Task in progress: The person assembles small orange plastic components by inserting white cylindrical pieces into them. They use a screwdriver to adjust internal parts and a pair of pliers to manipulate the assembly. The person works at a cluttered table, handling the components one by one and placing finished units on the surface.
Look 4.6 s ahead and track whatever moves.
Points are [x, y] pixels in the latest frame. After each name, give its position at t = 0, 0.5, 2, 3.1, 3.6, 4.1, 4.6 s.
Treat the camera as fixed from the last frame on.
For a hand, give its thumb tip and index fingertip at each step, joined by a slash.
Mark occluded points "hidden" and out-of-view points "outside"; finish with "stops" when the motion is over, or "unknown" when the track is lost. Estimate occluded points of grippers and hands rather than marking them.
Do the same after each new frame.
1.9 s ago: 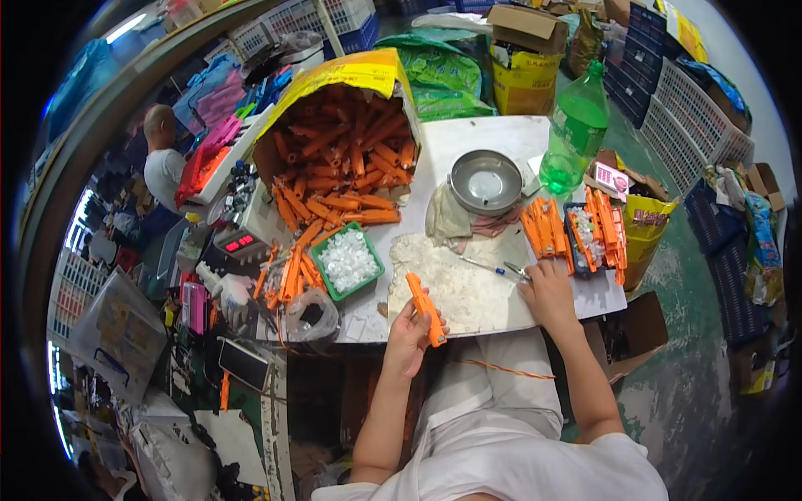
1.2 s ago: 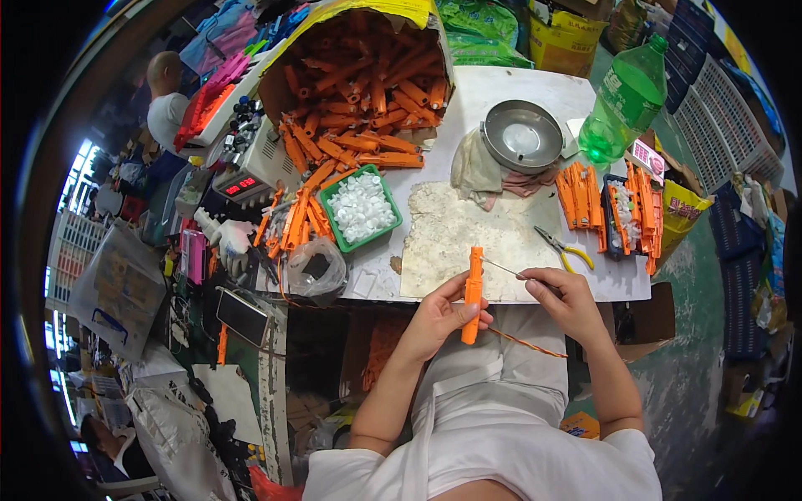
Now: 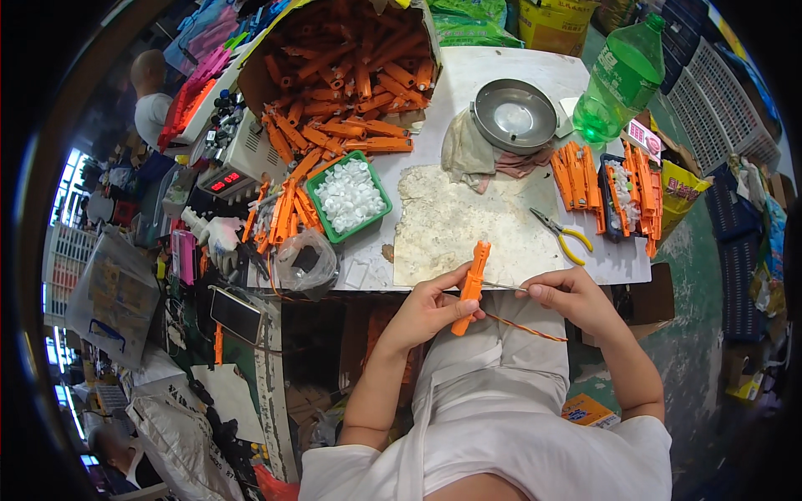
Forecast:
orange plastic housing with motor: [471, 288] [463, 270] [447, 233] [455, 248] [461, 252] stops
small blue-handled screwdriver: [511, 288] [504, 301] [507, 222] [507, 259] [505, 266] stops
left hand: [477, 305]/[476, 263] [469, 281]/[465, 242] [459, 244]/[451, 216] [451, 257]/[455, 232] [454, 261]/[460, 238] stops
right hand: [530, 293]/[519, 292] [520, 312]/[516, 301] [503, 238]/[503, 226] [527, 268]/[516, 267] [519, 286]/[515, 265] stops

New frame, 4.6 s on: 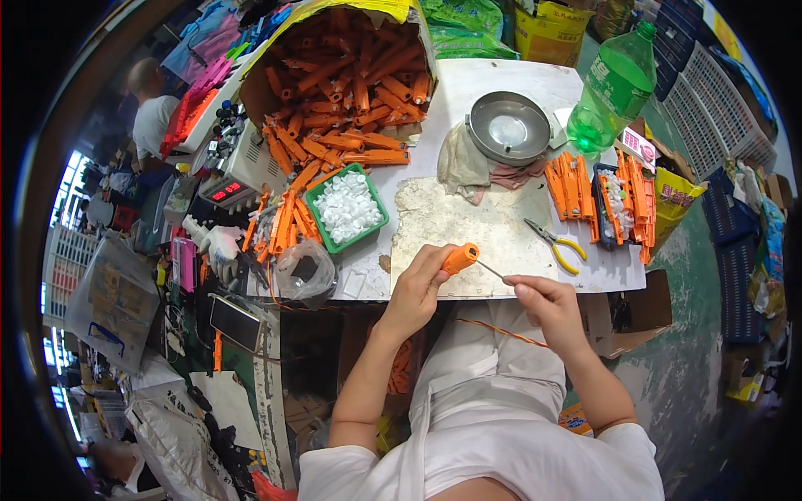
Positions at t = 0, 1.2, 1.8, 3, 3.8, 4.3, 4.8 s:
orange plastic housing with motor: [459, 259] [458, 258] [458, 250] [469, 232] [466, 263] [474, 261] [467, 271]
orange plastic cover half: hidden hidden hidden hidden [465, 258] [480, 219] [492, 235]
small blue-handled screwdriver: [499, 276] [492, 270] [491, 281] [497, 273] [514, 221] stops
left hand: [445, 271]/[456, 246] [464, 265]/[461, 240] [466, 253]/[461, 229] [474, 237]/[465, 213] [433, 286]/[425, 259] outside/[160, 500] unknown
right hand: [513, 296]/[506, 280] [503, 289]/[499, 272] [507, 286]/[495, 287] [516, 289]/[510, 275] [484, 271]/[481, 249] [498, 232]/[498, 212] [483, 268]/[484, 257]

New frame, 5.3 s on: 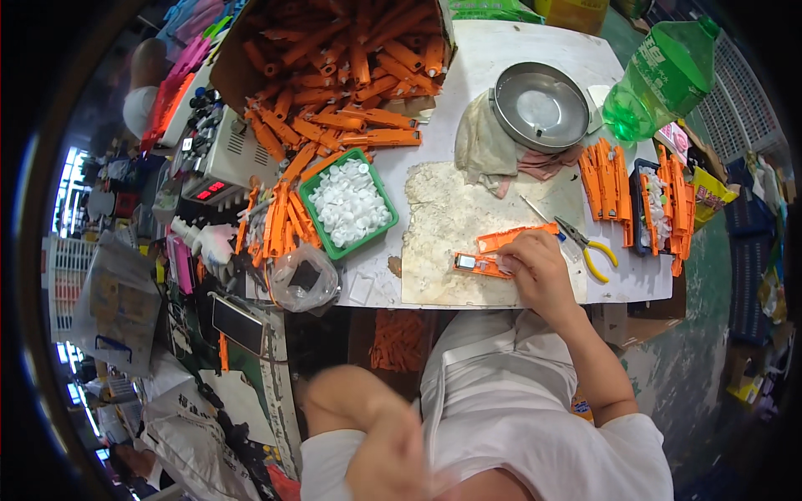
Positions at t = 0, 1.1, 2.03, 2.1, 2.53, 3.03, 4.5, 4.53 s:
orange plastic housing with motor: [487, 266] [488, 268] [508, 269] [509, 269] [491, 268] [479, 265] [508, 269] [508, 269]
left hand: [446, 494]/[433, 496] [488, 306]/[488, 300] [480, 278]/[480, 268] [481, 278]/[481, 269] [478, 300]/[483, 280] [488, 307]/[485, 277] [499, 279]/[497, 273] [499, 280]/[498, 273]
right hand: [505, 263]/[503, 254] [506, 309]/[508, 285] [524, 281]/[528, 273] [524, 281]/[528, 273] [521, 283]/[526, 272] [497, 283]/[494, 260] [541, 275]/[541, 266] [542, 274]/[542, 266]

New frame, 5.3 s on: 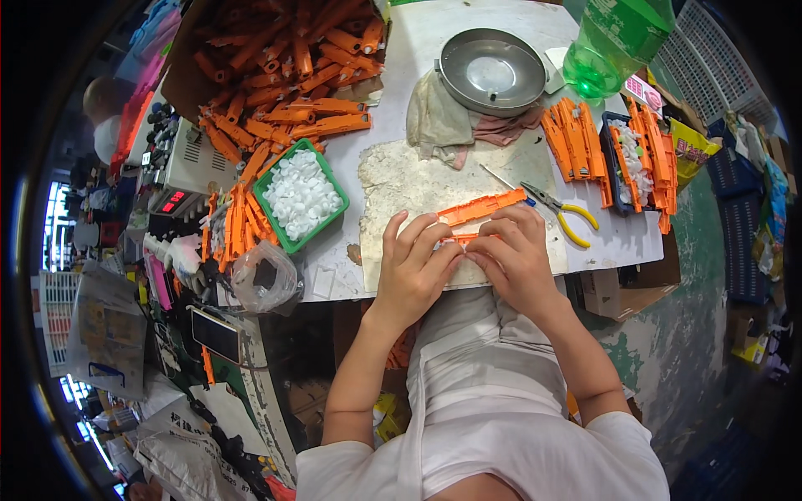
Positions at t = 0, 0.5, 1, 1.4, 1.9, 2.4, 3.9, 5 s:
orange plastic housing with motor: [462, 240] [457, 244] [455, 245] [465, 243] [473, 225] hidden hidden hidden
right hand: [475, 259]/[478, 247] [481, 246]/[482, 238] [480, 251]/[479, 236] [489, 245]/[483, 228] [493, 236]/[478, 222] [505, 225]/[487, 210] [503, 225]/[484, 208] [509, 226]/[498, 209]

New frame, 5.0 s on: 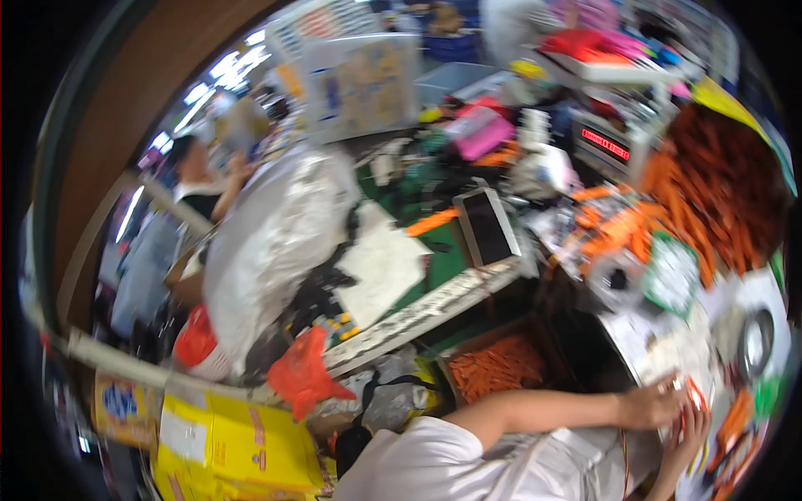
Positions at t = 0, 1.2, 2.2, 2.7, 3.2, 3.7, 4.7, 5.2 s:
white plastic cylindrical sleeve: hidden [686, 440] [657, 454] [654, 455] [660, 459] [655, 456] [680, 420] [679, 415]
white plastic plunger rod: hidden [686, 426] [653, 440] [649, 442] [652, 439] [650, 441] [676, 407] [674, 406]
left hand: [667, 419]/[675, 408] [653, 410]/[669, 404] [650, 447]/[655, 435] [650, 441]/[651, 433] [654, 435]/[652, 427] [651, 441]/[652, 432] [649, 430]/[668, 406] [646, 431]/[668, 408]
right hand: [682, 420]/[690, 406] [686, 445]/[692, 442] [657, 463]/[662, 458] [658, 464]/[662, 458] [664, 468]/[668, 462] [656, 466]/[662, 460] [685, 429]/[684, 430] [678, 426]/[687, 422]

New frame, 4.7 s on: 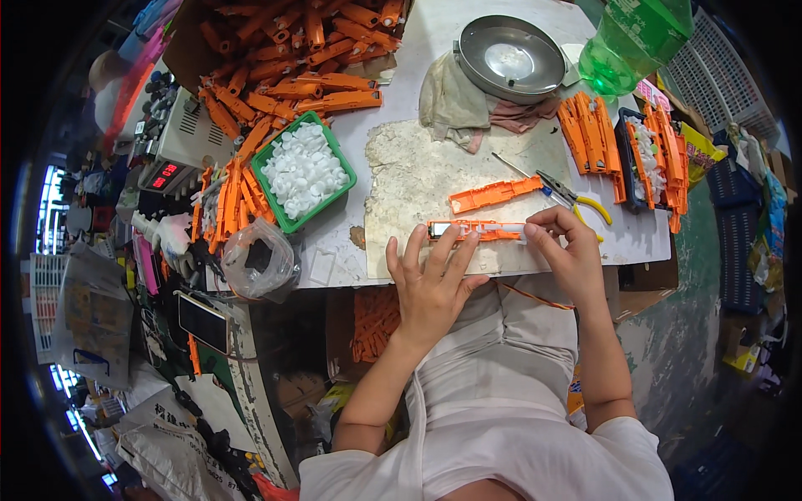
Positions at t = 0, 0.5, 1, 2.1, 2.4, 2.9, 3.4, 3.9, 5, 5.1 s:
orange plastic housing with motor: [477, 230] [476, 233] [482, 229] [499, 208] [495, 207] [480, 223] [490, 225] [480, 224] hidden hidden
left hand: [486, 279]/[475, 241] [488, 279]/[480, 239] [487, 271]/[482, 235] [507, 240]/[483, 205] [464, 217]/[456, 203] [452, 226]/[450, 215] [451, 221]/[451, 213] [456, 226]/[461, 210] [475, 236]/[463, 229] [478, 245]/[469, 237]
right hand: [529, 230]/[533, 227] [518, 235]/[524, 220] [521, 242]/[523, 225] [546, 197]/[549, 178] [552, 192]/[553, 177] [539, 212]/[543, 206] [532, 221]/[536, 214] [479, 233]/[482, 209] [493, 226]/[500, 214] [498, 228]/[502, 222]

